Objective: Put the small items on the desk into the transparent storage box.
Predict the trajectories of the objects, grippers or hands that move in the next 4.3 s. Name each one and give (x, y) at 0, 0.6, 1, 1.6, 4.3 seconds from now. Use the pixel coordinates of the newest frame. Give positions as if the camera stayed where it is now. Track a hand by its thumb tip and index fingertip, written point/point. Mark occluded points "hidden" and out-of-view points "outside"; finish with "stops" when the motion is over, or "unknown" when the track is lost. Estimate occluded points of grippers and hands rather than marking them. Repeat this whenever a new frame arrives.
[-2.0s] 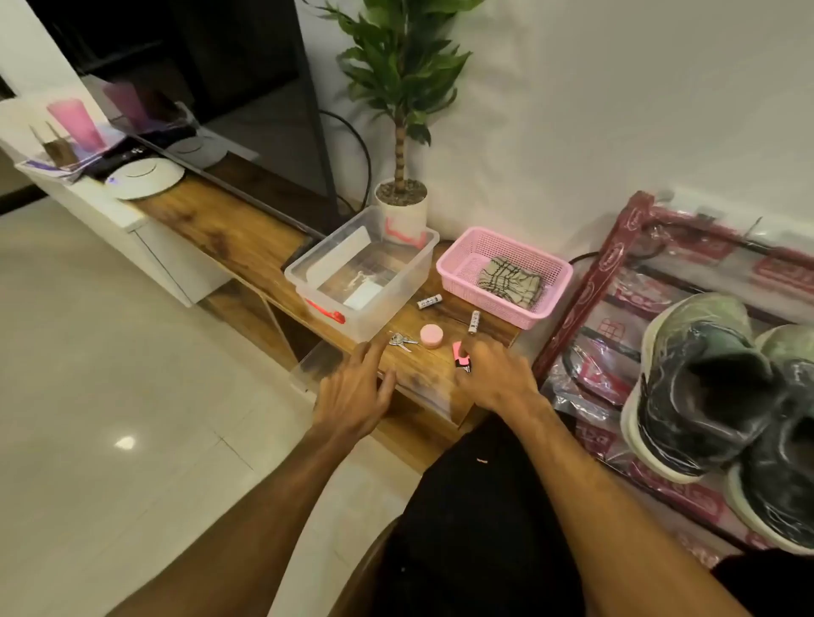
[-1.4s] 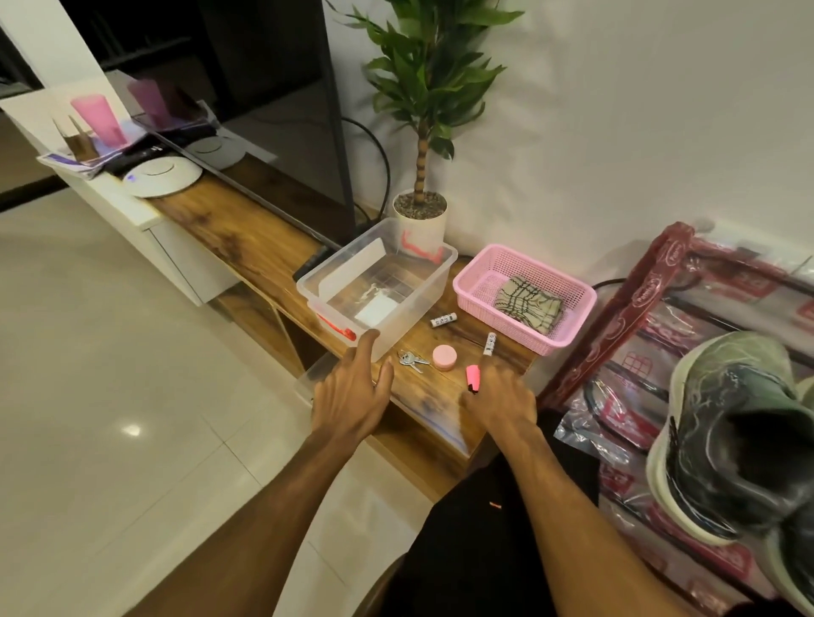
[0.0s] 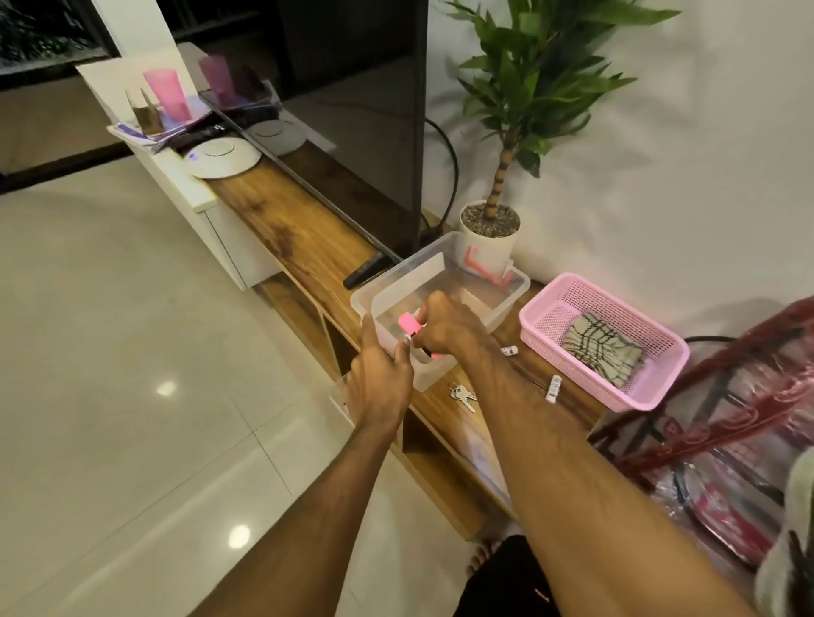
small round pink container: (498, 395) (498, 395) (498, 395) (492, 383) (385, 331)
bunch of keys: (463, 396) (463, 396) (463, 396) (463, 396) (485, 377)

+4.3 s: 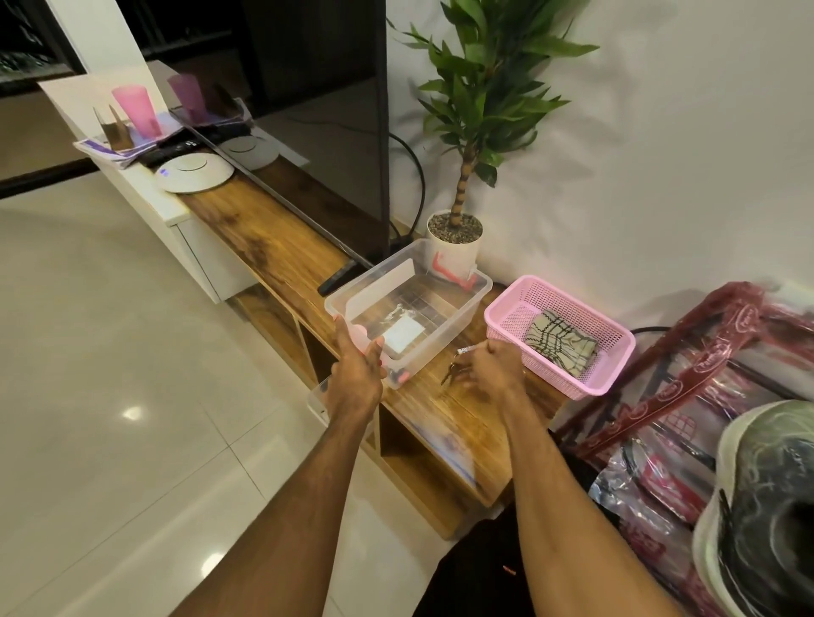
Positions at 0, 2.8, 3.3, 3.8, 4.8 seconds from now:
bunch of keys: (454, 371) (404, 344) stops
small white battery: hidden (421, 291) (378, 329) stops
right hand: (466, 363)/(459, 360) (423, 299)/(423, 284) (386, 317)/(391, 309) (402, 296)/(400, 289) (478, 360)/(473, 355)

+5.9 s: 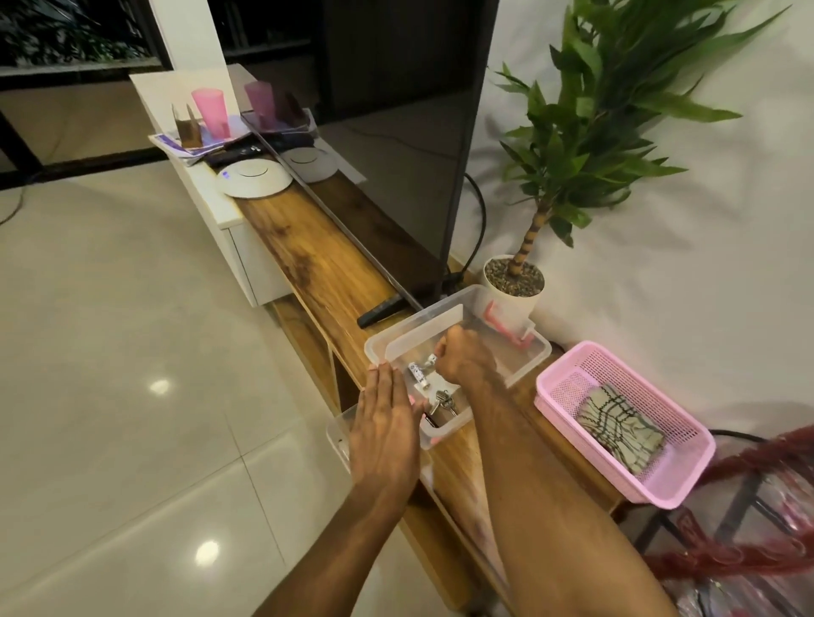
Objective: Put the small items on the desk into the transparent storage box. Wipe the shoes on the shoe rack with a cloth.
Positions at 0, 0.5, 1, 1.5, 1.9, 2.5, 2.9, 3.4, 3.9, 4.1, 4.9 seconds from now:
beige checked cloth: (619, 427) (619, 427) (619, 427) (619, 427) (619, 427) (609, 413) (612, 407) (653, 399) outside outside outside
right hand: (442, 355)/(441, 350) (436, 360)/(440, 345) (536, 384)/(527, 394) (621, 474)/(613, 469) (636, 463)/(623, 441) (596, 432)/(606, 404) (619, 421)/(620, 401) (670, 407)/(659, 388) outside outside outside

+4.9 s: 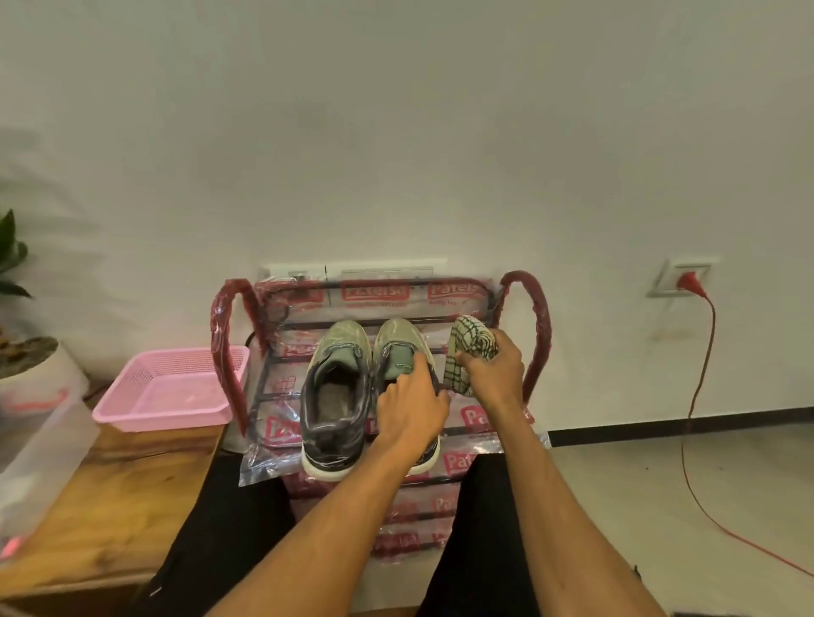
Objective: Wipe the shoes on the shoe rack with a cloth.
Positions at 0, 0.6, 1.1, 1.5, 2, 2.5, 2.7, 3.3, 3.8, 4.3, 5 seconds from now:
beige checked cloth: (469, 350) (500, 354) (493, 342) (470, 350) (473, 352) (481, 357) (483, 356) (462, 349) (454, 355) (484, 358) (484, 379)
grey-green sneaker: (403, 382) (444, 383) (461, 388) (460, 391) (464, 391) (457, 373) (456, 374) (445, 377) (444, 375) (455, 383) (455, 376)
left hand: (445, 385)/(425, 360) (475, 379)/(471, 340) (465, 376)/(452, 335) (465, 381)/(445, 339) (463, 390)/(452, 343) (495, 405)/(485, 350) (472, 418)/(479, 366) (475, 432)/(452, 374) (471, 446)/(454, 388) (438, 478)/(446, 408) (432, 466)/(451, 419)
right hand: (461, 356)/(474, 333) (486, 372)/(494, 346) (489, 368)/(483, 338) (476, 378)/(469, 338) (484, 377)/(463, 340) (489, 377)/(473, 349) (488, 379)/(474, 347) (474, 376)/(452, 341) (471, 385)/(447, 357) (486, 399)/(476, 361) (483, 438)/(469, 396)

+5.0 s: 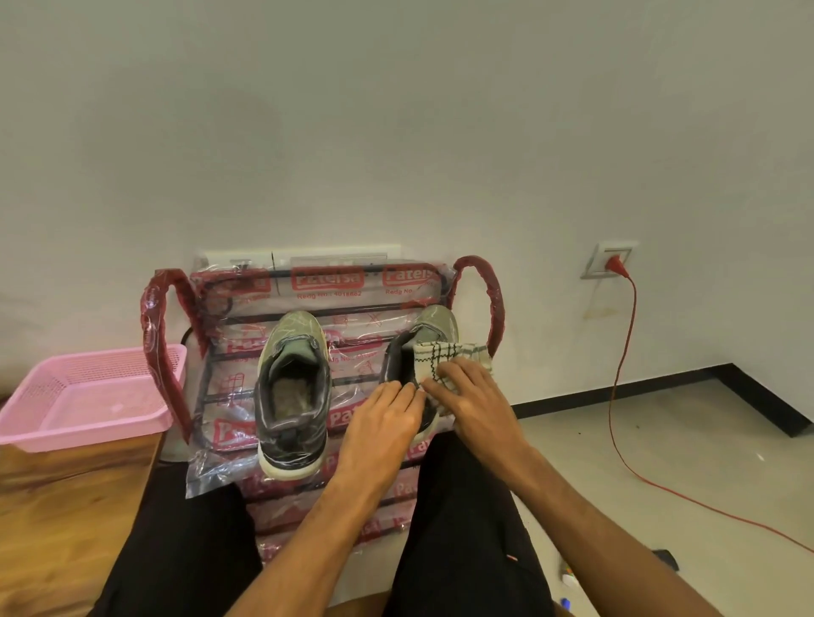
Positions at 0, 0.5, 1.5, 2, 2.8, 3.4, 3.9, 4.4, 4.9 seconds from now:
beige checked cloth: (448, 361) (458, 363) (460, 357) (469, 355) (446, 387) (452, 380) (446, 383) (450, 367) (449, 368)
left hand: (398, 452)/(416, 404) (406, 447)/(419, 406) (406, 438)/(427, 384) (405, 467)/(422, 410) (409, 458)/(421, 412) (419, 411)/(436, 374) (410, 423)/(427, 392) (405, 431)/(423, 401) (414, 407)/(429, 380)
right hand: (446, 420)/(431, 380) (449, 420)/(441, 378) (445, 419)/(440, 371) (452, 405)/(452, 364) (451, 422)/(435, 380) (448, 402)/(446, 371) (437, 398)/(441, 374) (448, 387)/(447, 358) (443, 382)/(443, 359)

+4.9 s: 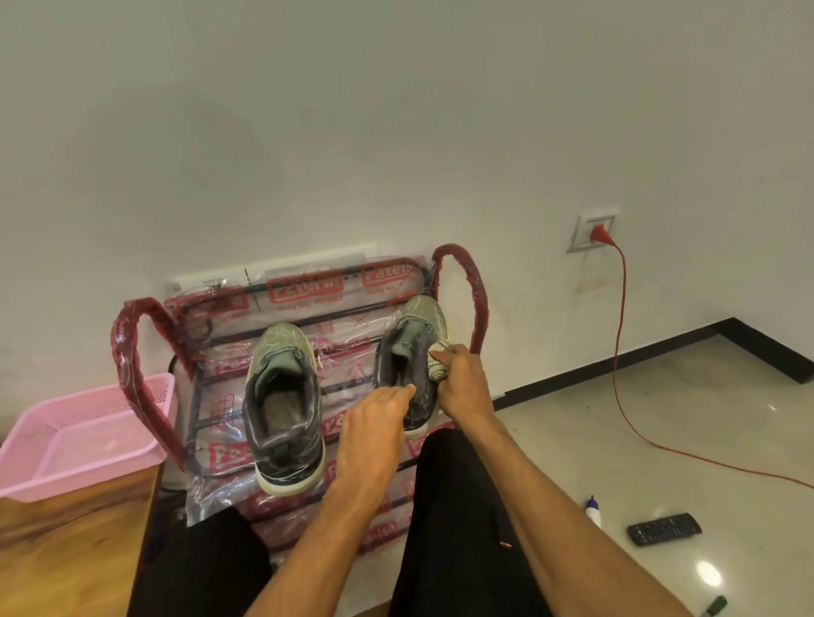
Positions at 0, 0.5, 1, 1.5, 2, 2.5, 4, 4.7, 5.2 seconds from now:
beige checked cloth: (439, 361) (438, 366) (432, 368) (429, 373) (435, 353) (433, 389) (431, 384) (442, 386) (422, 359)
left hand: (403, 408)/(416, 378) (404, 395)/(415, 363) (404, 394)/(413, 368) (400, 392)/(411, 374) (398, 395)/(411, 384) (402, 393)/(410, 376) (414, 401)/(415, 362) (416, 401)/(409, 360) (428, 464)/(423, 407)
right hand: (435, 377)/(433, 354) (436, 388)/(428, 355) (429, 390)/(424, 358) (427, 392)/(419, 368) (439, 370)/(429, 345) (434, 412)/(418, 381) (430, 408)/(417, 374) (440, 413)/(429, 382) (432, 379)/(413, 352)

